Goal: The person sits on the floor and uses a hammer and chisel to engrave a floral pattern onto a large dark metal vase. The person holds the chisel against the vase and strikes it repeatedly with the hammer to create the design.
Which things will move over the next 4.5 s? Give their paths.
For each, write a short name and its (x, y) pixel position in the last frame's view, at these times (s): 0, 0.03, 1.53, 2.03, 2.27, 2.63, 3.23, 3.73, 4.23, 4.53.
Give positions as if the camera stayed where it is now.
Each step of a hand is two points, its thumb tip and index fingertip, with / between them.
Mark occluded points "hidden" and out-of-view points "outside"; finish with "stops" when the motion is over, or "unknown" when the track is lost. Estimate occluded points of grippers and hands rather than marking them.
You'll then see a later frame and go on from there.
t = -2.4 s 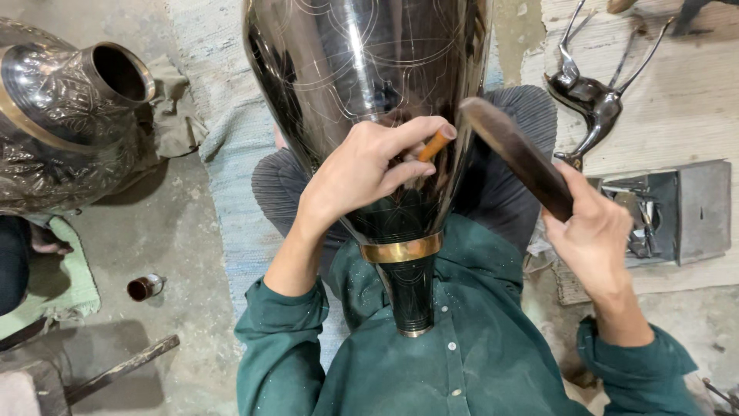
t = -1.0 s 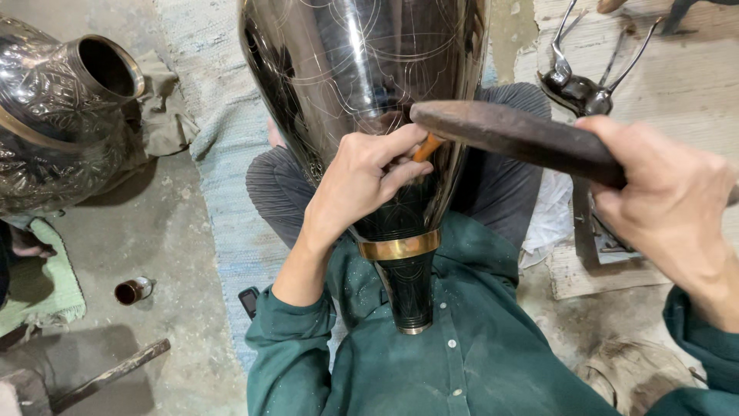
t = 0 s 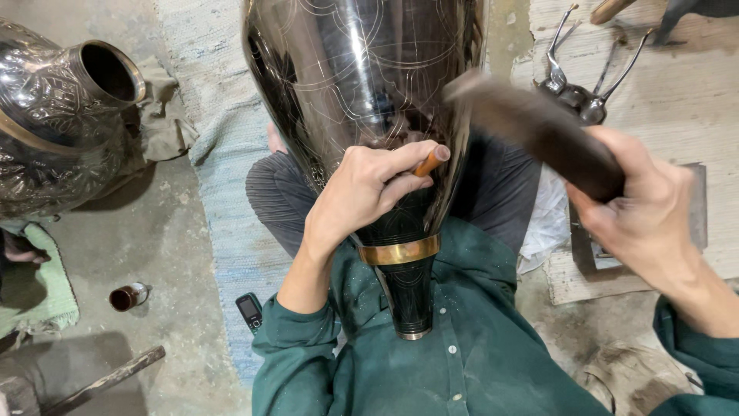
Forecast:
orange-handled chisel: (431, 162) (432, 162) hidden (249, 129) (266, 122) (258, 135) (245, 158) (312, 132) (334, 131) (341, 128)
flat wooden mallet stick: (547, 139) (566, 129) (508, 161) (469, 242) (469, 242) (469, 242) (468, 236) (562, 141) (495, 89) (469, 23)
left hand: (427, 181)/(437, 148) (427, 182)/(440, 147) (398, 176)/(395, 165) (256, 119)/(257, 113) (253, 108)/(264, 89) (251, 110)/(273, 89) (255, 158)/(253, 148) (345, 138)/(316, 117) (360, 138)/(331, 108) (364, 138)/(332, 106)
right hand: (569, 174)/(577, 132) (563, 172)/(582, 129) (560, 196)/(551, 156) (483, 196)/(508, 173) (505, 73)/(504, 56) (501, 41)/(458, 30) (457, 220)/(475, 182) (519, 202)/(522, 166) (544, 119)/(544, 77) (536, 68)/(507, 5)

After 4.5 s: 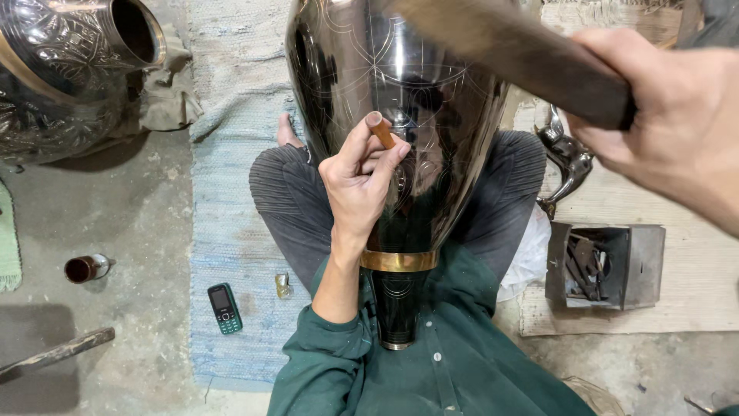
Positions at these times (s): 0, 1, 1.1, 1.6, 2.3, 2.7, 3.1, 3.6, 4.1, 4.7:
orange-handled chisel: (382, 132) (375, 140) (376, 140) (416, 134) (450, 130) (455, 132) (411, 119) (382, 125) (386, 137) (371, 160)
flat wooden mallet stick: (537, 64) (495, 74) (496, 76) (548, 116) (561, 182) (630, 131) (554, 124) (541, 55) (473, 92) (494, 95)
left hand: (401, 145)/(380, 110) (401, 145)/(378, 127) (401, 145)/(378, 125) (426, 149)/(420, 107) (445, 158)/(471, 120) (445, 155)/(471, 113) (423, 140)/(416, 94) (402, 137)/(379, 105) (401, 138)/(384, 126) (399, 154)/(373, 146)
right hand: (574, 112)/(565, 58) (567, 48)/(543, 32) (578, 49)/(561, 39) (609, 124)/(586, 77) (557, 209)/(571, 174) (565, 184)/(607, 145) (583, 163)/(591, 118) (591, 111)/(558, 51) (565, 72)/(513, 33) (581, 72)/(529, 42)

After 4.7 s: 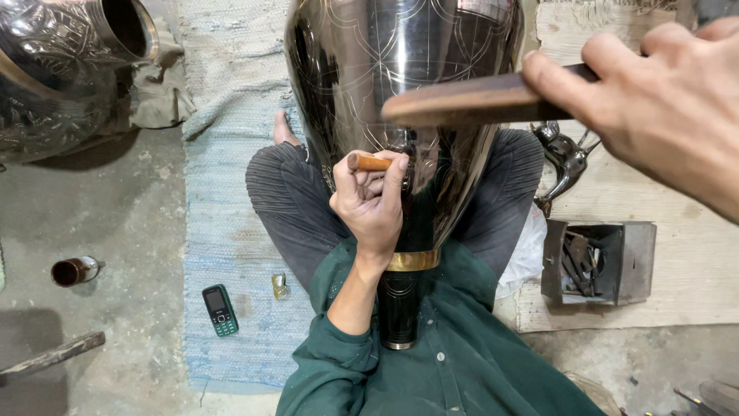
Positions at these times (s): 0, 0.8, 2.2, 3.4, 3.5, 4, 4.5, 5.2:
orange-handled chisel: (372, 164) (423, 136) (413, 138) (382, 155) (380, 157) (422, 145) (420, 147) (391, 172)
flat wooden mallet stick: (499, 99) (550, 98) (566, 87) (473, 152) (481, 128) (563, 120) (547, 96) (429, 183)
left hand: (400, 158)/(374, 150) (432, 156)/(423, 119) (423, 154)/(412, 114) (405, 166)/(389, 162) (406, 157)/(385, 141) (430, 164)/(431, 123) (429, 164)/(423, 127) (395, 185)/(382, 175)
right hand: (584, 77)/(532, 47) (619, 154)/(587, 86) (612, 152)/(596, 88) (568, 135)/(515, 100) (592, 145)/(551, 91) (602, 157)/(605, 105) (605, 152)/(589, 86) (547, 166)/(491, 128)

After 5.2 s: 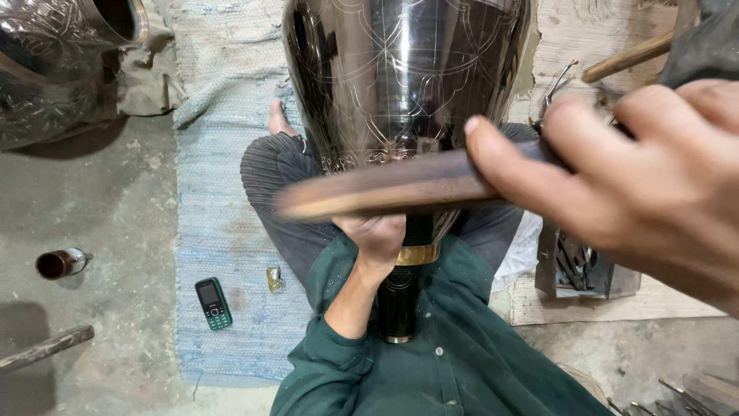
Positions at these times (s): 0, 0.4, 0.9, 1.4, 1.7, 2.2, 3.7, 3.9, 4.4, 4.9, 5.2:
orange-handled chisel: (390, 167) (373, 181) (398, 163) (423, 144) (452, 146) (433, 131) (424, 145) (426, 146) (426, 154) (396, 168) (380, 175)
flat wooden mallet stick: (433, 181) (431, 137) (438, 147) (547, 131) (562, 152) (551, 160) (597, 117) (607, 117) (539, 141) (452, 169) (513, 128)
left hand: (393, 181)/(380, 170) (402, 165)/(376, 169) (406, 167)/(391, 160) (436, 158)/(423, 138) (451, 168)/(468, 129) (440, 158)/(452, 110) (428, 166)/(430, 123) (428, 166)/(433, 123) (431, 169)/(435, 132) (403, 182)/(387, 176) (407, 172)/(377, 164)
right hand: (557, 166)/(500, 125) (553, 130)/(520, 84) (589, 140)/(533, 89) (637, 163)/(613, 92) (622, 187)/(623, 137) (590, 197)/(590, 151) (598, 179)/(627, 119) (591, 181)/(623, 117) (627, 177)/(608, 113) (580, 158)/(525, 124) (606, 134)/(551, 93)

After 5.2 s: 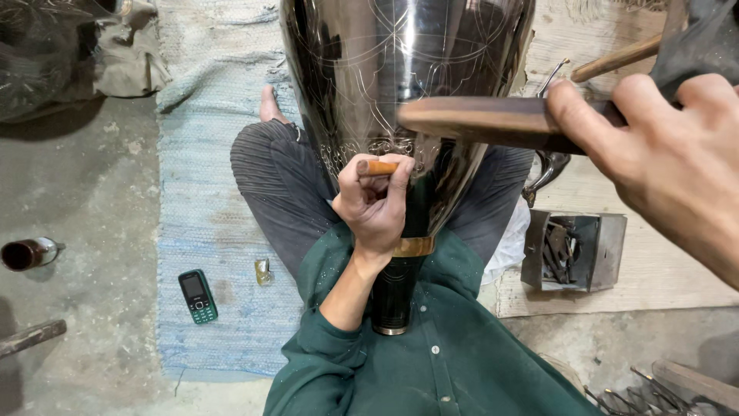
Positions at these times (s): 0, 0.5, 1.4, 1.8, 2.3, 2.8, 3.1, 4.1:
orange-handled chisel: (378, 169) (382, 177) (453, 145) (462, 154) (440, 129) (432, 137) (433, 145) (448, 152)
flat wooden mallet stick: (514, 122) (484, 144) (553, 171) (545, 180) (558, 138) (585, 134) (541, 153) (564, 153)
left hand: (404, 166)/(374, 156) (411, 164)/(399, 152) (448, 168)/(466, 125) (444, 173)/(472, 140) (440, 156)/(450, 110) (434, 159)/(449, 113) (432, 166)/(446, 124) (441, 174)/(457, 137)
right hand: (605, 130)/(553, 88) (622, 147)/(563, 103) (596, 198)/(607, 155) (573, 207)/(587, 172) (565, 181)/(585, 134) (586, 172)/(606, 126) (567, 185)/(570, 139) (582, 186)/(602, 145)

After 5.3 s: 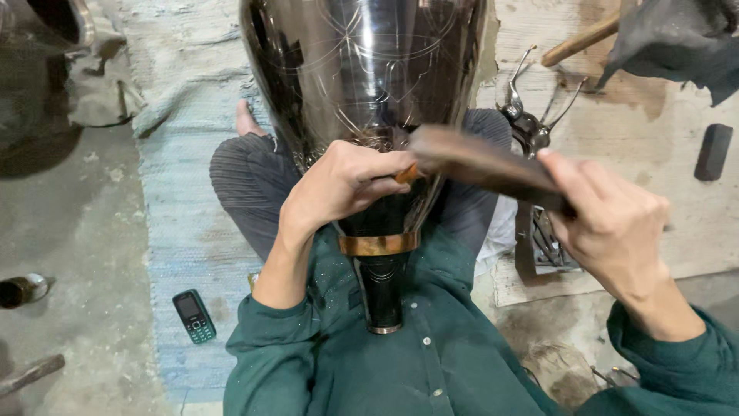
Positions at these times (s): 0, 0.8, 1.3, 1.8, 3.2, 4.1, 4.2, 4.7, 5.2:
orange-handled chisel: (406, 173) (457, 131) (465, 126) (470, 153) (444, 118) (395, 133) (405, 122) (456, 118) (469, 139)
flat wooden mallet stick: (502, 173) (503, 193) (490, 176) (527, 206) (532, 130) (507, 122) (522, 100) (499, 170) (551, 181)
left hand: (403, 191)/(413, 165) (445, 153)/(475, 106) (449, 152)/(480, 108) (446, 167)/(491, 142) (438, 140)/(455, 94) (414, 138)/(399, 119) (416, 138)/(406, 112) (442, 144)/(469, 90) (446, 154)/(488, 124)
right hand: (554, 199)/(552, 156) (453, 215)/(465, 201) (481, 205)/(499, 184) (494, 226)/(514, 215) (575, 173)/(580, 135) (594, 140)/(581, 91) (597, 125)/(595, 82) (511, 202)/(518, 171) (507, 220)/(527, 204)

